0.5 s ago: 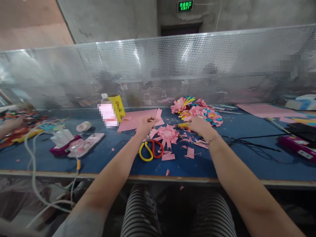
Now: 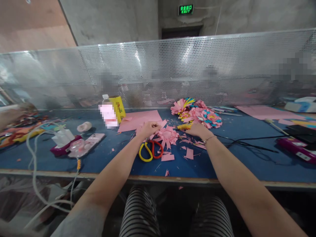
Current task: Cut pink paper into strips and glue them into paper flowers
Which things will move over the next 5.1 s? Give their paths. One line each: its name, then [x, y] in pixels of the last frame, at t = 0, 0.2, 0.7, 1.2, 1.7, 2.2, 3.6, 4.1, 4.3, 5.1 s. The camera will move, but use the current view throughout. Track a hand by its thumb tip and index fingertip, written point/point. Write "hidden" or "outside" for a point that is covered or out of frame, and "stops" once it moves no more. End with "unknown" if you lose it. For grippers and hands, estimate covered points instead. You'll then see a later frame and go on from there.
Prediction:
yellow hot glue gun: [186, 123] [185, 122] [181, 116] [181, 115] [181, 116] [181, 117] [195, 128] stops
pink paper strip: [162, 124] [163, 126] [165, 126] [165, 126] [164, 125] [165, 127] [169, 121] [168, 124] [168, 124] [174, 118]
pink paper flower: [168, 136] [168, 136] [168, 136] [168, 136] [168, 136] [168, 136] [168, 137] [168, 136] [169, 136] [165, 130]
left hand: [161, 127]/[159, 130] [161, 129]/[159, 132] [162, 130]/[160, 132] [162, 130]/[161, 133] [162, 129]/[160, 131] [163, 130]/[161, 132] [166, 130]/[163, 130] [163, 136]/[164, 131] [162, 135]/[163, 129] [160, 128]/[159, 120]

